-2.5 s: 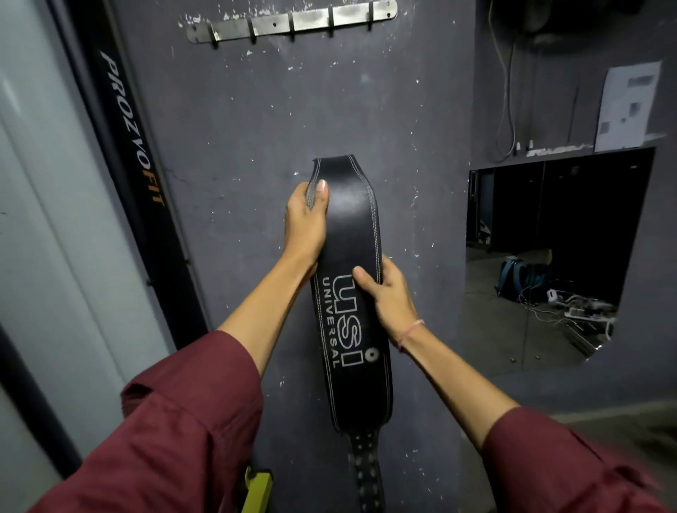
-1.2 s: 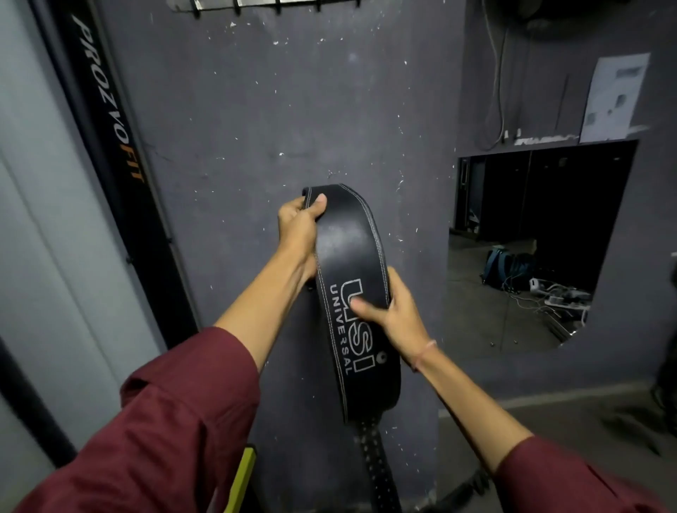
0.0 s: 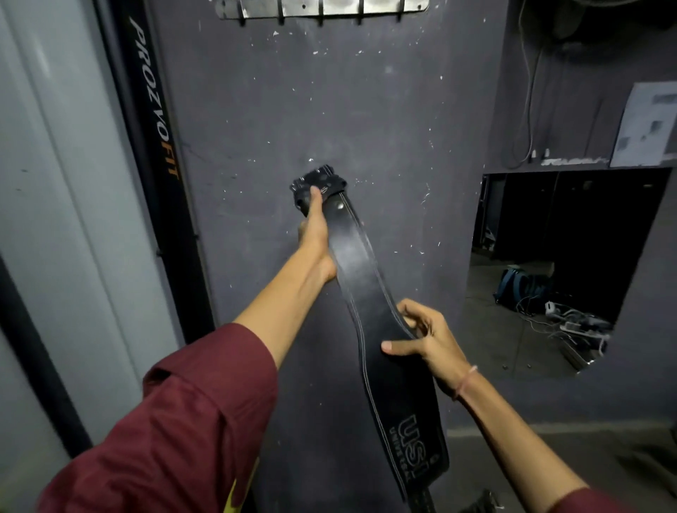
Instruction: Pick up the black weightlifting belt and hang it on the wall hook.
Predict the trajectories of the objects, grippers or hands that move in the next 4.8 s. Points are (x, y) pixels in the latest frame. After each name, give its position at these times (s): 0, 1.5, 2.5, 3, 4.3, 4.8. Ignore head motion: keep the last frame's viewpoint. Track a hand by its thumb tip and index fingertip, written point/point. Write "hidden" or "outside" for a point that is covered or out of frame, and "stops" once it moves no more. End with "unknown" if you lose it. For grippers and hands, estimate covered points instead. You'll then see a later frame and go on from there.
black USI weightlifting belt: (400, 386) (396, 388) (369, 416) (337, 419) (380, 222) (399, 172)
left hand: (323, 177)/(340, 216) (375, 350)/(358, 333) (342, 173)/(365, 198) (320, 185)/(322, 190) (363, 85)/(371, 98) outside/(381, 4)
right hand: (380, 348)/(392, 327) (389, 218)/(390, 211) (369, 266)/(368, 259) (349, 310)/(349, 295) (408, 91)/(400, 101) outside/(418, 10)

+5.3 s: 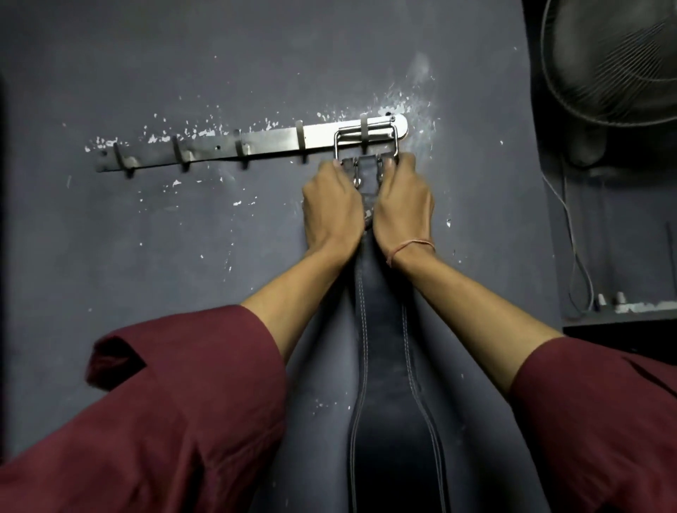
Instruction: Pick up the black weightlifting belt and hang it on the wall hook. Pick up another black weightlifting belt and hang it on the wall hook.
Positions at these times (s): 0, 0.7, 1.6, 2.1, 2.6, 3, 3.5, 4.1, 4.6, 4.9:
left hand: (331, 159)/(339, 179) outside unknown
right hand: (393, 157)/(394, 165) outside unknown

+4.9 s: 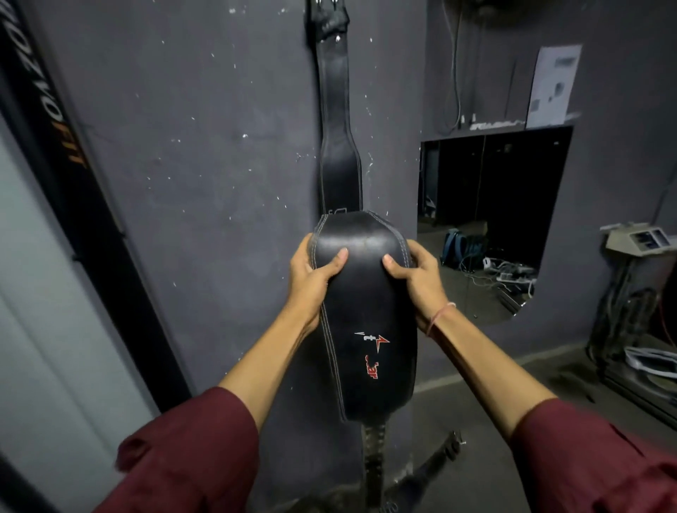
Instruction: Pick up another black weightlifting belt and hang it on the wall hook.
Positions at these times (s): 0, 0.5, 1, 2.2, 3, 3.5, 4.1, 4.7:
black weightlifting belt with red logo: (367, 333) (343, 316) (343, 317) (341, 266) (347, 286) (370, 344) (359, 383) (345, 394)
left hand: (350, 254)/(339, 241) (318, 224)/(309, 208) (317, 212)/(310, 198) (338, 252)/(328, 248) (309, 242)/(309, 282) (331, 230)/(337, 218) (295, 198)/(330, 210) (321, 183)/(332, 193)
right hand: (381, 262)/(383, 249) (358, 311)/(362, 290) (354, 273)/(362, 253) (344, 269)/(364, 216) (352, 240)/(360, 204) (372, 231)/(361, 227) (356, 310)/(358, 287) (346, 315)/(343, 306)

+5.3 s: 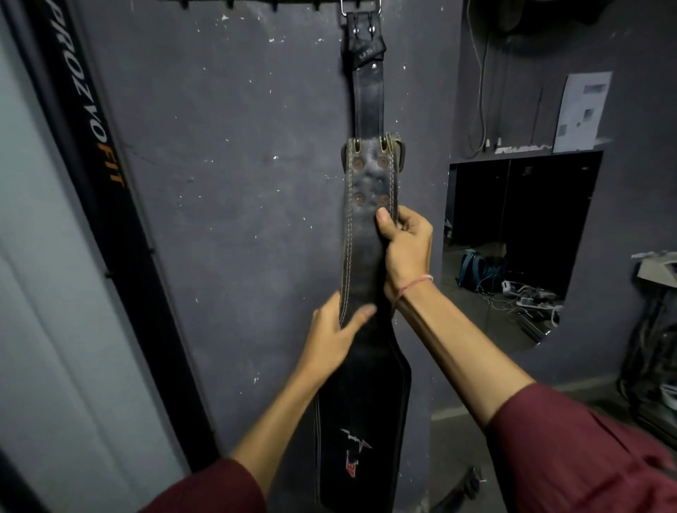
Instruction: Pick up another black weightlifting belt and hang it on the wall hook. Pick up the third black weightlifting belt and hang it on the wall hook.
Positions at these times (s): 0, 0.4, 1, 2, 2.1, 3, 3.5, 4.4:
black weightlifting belt with red logo: (363, 418) (368, 439) (362, 446) (325, 245) (328, 220) (332, 184) (330, 237) (330, 237)
left hand: (369, 303)/(368, 289) (345, 266)/(350, 266) (319, 197)/(338, 215) (290, 71)/(305, 94) (292, 39)/(306, 61) outside/(302, 21) (298, 163)/(300, 160) (338, 512)/(339, 511)
right hand: (374, 217)/(367, 216) (368, 241)/(361, 244) (350, 335)/(353, 309) (344, 76)/(330, 93) (344, 46)/(335, 67) (339, 0)/(333, 9) (324, 146)/(334, 132) outside

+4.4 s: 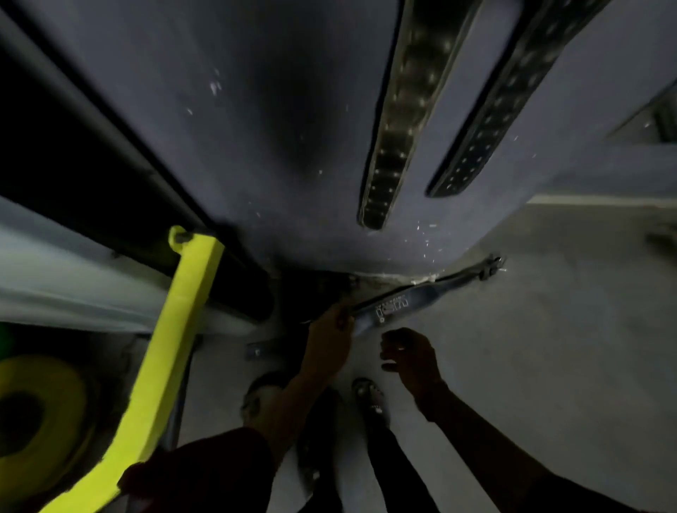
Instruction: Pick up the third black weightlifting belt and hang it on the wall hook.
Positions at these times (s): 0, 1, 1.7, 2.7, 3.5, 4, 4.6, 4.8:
black USI weightlifting belt: (386, 309) (388, 312) (414, 341) hidden hidden hidden hidden hidden
left hand: (349, 320)/(350, 315) (367, 327)/(359, 322) (408, 351)/(391, 336) unknown
right hand: (388, 349)/(383, 344) (383, 322)/(383, 325) (426, 364)/(427, 346) unknown

